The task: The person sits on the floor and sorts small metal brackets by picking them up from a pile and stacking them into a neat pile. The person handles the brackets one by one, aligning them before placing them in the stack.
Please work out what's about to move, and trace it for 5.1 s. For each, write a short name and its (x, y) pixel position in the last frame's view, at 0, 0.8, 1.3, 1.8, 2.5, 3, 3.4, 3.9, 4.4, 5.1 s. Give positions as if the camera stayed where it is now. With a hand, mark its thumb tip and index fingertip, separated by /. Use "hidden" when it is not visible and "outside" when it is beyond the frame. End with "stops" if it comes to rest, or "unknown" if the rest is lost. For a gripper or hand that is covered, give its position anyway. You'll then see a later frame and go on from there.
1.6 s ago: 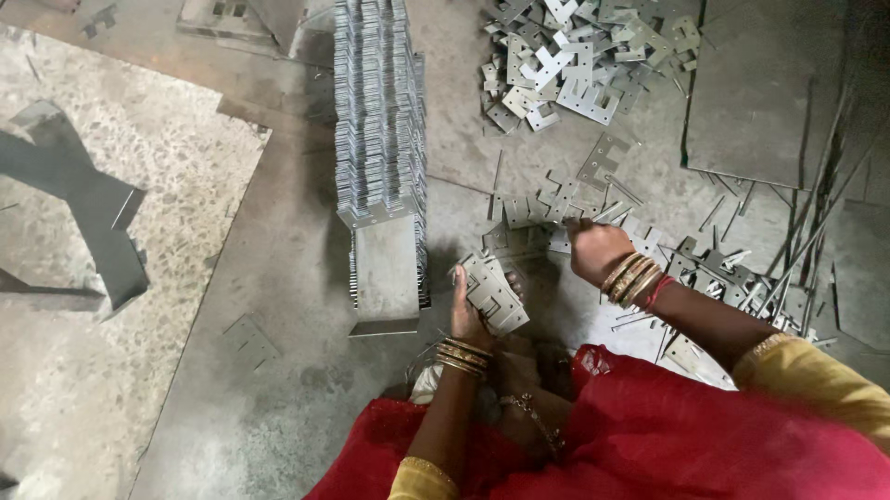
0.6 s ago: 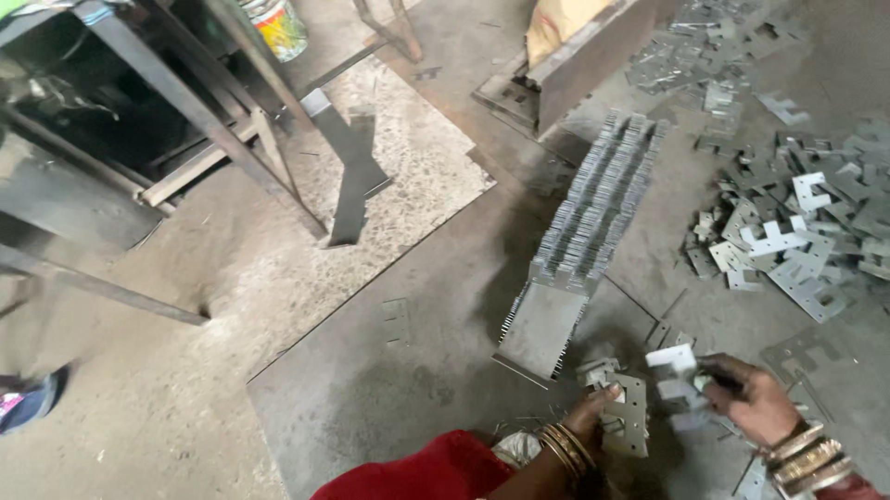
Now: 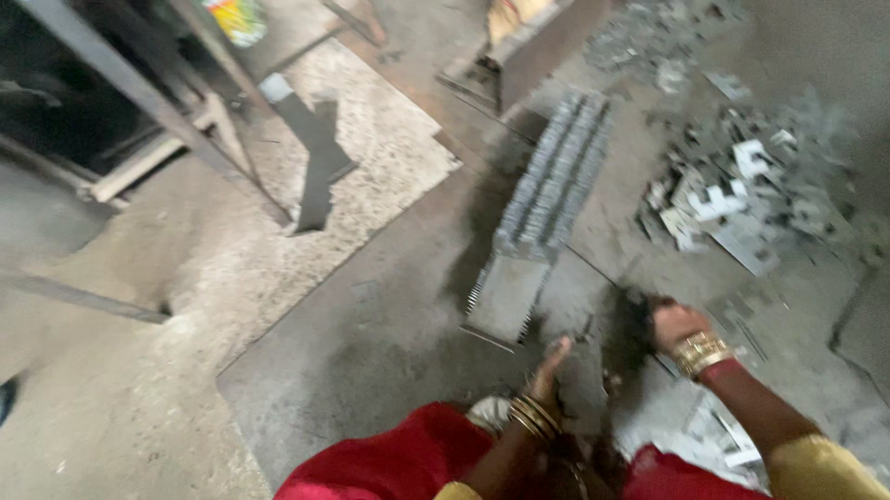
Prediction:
E-shaped metal plate: hidden (652, 345) (652, 345) (652, 345) (652, 345) (652, 345) (638, 348) (592, 366) hidden hidden
left hand: (562, 339)/(595, 355) (544, 335)/(587, 352) (565, 354)/(580, 354) (586, 369)/(589, 366) (586, 360)/(594, 358) (554, 343)/(577, 347) (573, 385)/(576, 362) (541, 339)/(569, 350) (553, 362)/(563, 362) (548, 345)/(568, 353)
right hand: (656, 318)/(660, 318) (649, 327)/(655, 298) (651, 319)/(655, 294) (645, 327)/(648, 310) (629, 390)/(615, 369) (645, 368)/(641, 350) (639, 376)/(652, 361) (637, 371)/(627, 331) (646, 342)/(645, 327) (622, 354)/(631, 351)

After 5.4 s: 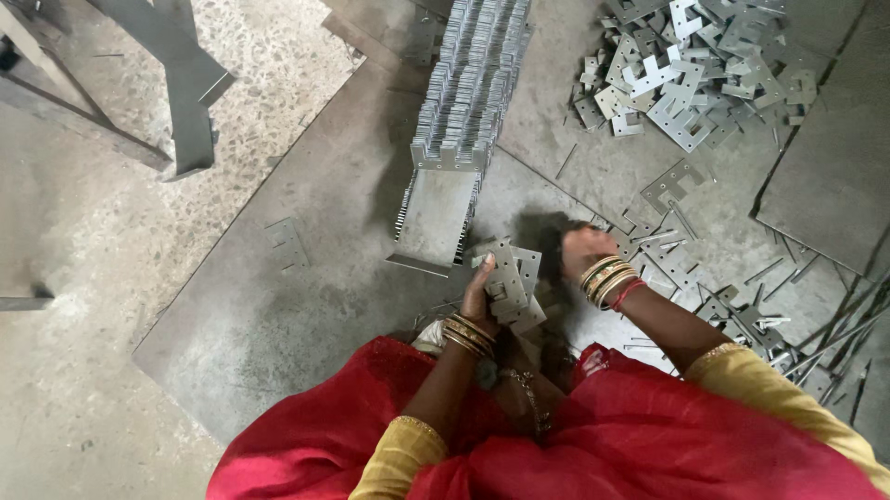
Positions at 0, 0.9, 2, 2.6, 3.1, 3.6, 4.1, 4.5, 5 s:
bunch of E-shaped metal plates: (512, 285) (519, 275) (530, 274) (538, 274) (542, 278) (549, 287) (549, 274) (582, 248) (568, 285)
dark E-shaped metal plate: (672, 185) (672, 185) (672, 185) (672, 185) (672, 185) (697, 198) (612, 264) hidden hidden
left hand: (487, 256)/(507, 258) (503, 255)/(517, 259) (517, 253)/(537, 261) (531, 263)/(544, 267) (525, 260)/(540, 263) (532, 278)/(544, 279) (533, 266)/(547, 270) (578, 279)/(576, 244) (571, 299)/(559, 275)
right hand: (565, 249)/(578, 251) (596, 283)/(605, 281) (652, 290)/(674, 294) (654, 239)/(615, 220) (645, 252)/(622, 237) (712, 212)/(694, 184) (634, 261)/(634, 241) (610, 287)/(636, 226) (588, 314)/(583, 266)

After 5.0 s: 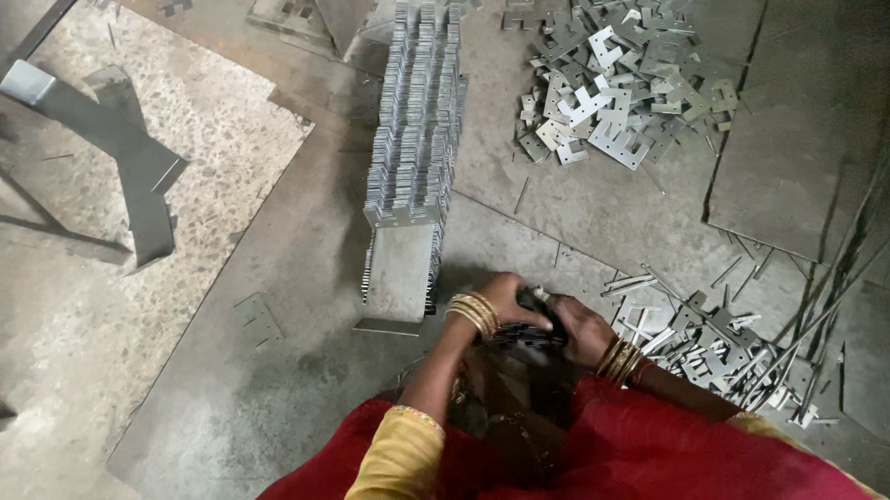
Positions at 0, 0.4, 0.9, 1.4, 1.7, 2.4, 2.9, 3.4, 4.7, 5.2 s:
bunch of E-shaped metal plates: (533, 317) (523, 294) (519, 297) (523, 284) (487, 260) (383, 239) (411, 226) stops
bundle of long thin metal strips: (820, 292) (820, 292) (820, 292) (820, 292) (820, 292) (820, 292) (820, 292) outside outside outside
left hand: (541, 328)/(528, 304) (469, 263)/(498, 244) (467, 265)/(496, 253) (497, 320)/(480, 292) (395, 316)/(351, 285) (398, 322)/(365, 286) (416, 315)/(391, 291) (502, 358)/(490, 335) (596, 324)/(570, 312) (587, 319)/(577, 323)
right hand: (563, 338)/(548, 293) (535, 324)/(544, 260) (523, 328)/(539, 257) (541, 313)/(547, 264) (491, 285)/(492, 252) (392, 267)/(366, 195) (742, 297)/(800, 276) (810, 343)/(838, 338) (807, 341)/(826, 346) (818, 344)/(829, 351)

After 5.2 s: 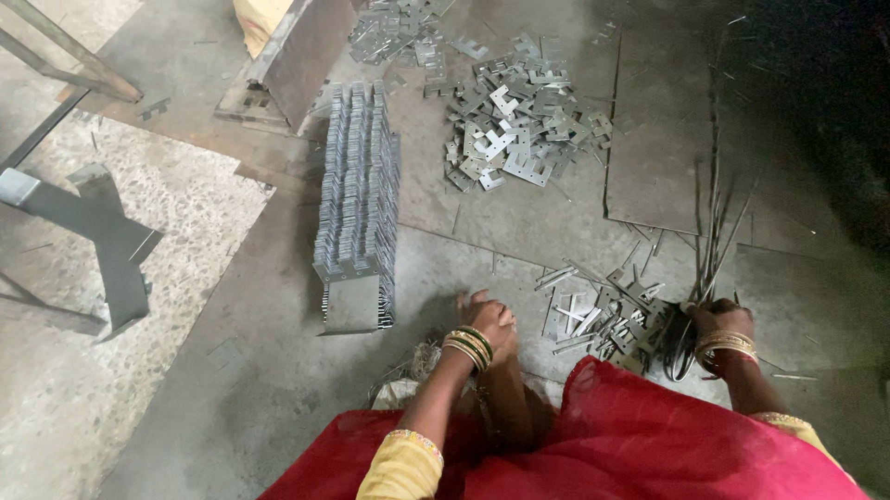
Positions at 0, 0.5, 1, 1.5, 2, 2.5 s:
bundle of long thin metal strips: (709, 257) (720, 260) (721, 227) (621, 177) (635, 228) (566, 126)
left hand: (511, 325)/(504, 330) (504, 320)/(491, 319) (508, 330)/(504, 331) (495, 309)/(472, 296) (479, 308)/(469, 296) (497, 310)/(493, 302)
right hand: (687, 306)/(701, 312) (717, 308)/(727, 315) (717, 284)/(741, 280) (616, 231)/(623, 228) (638, 294)/(651, 274) (555, 183)/(565, 174)

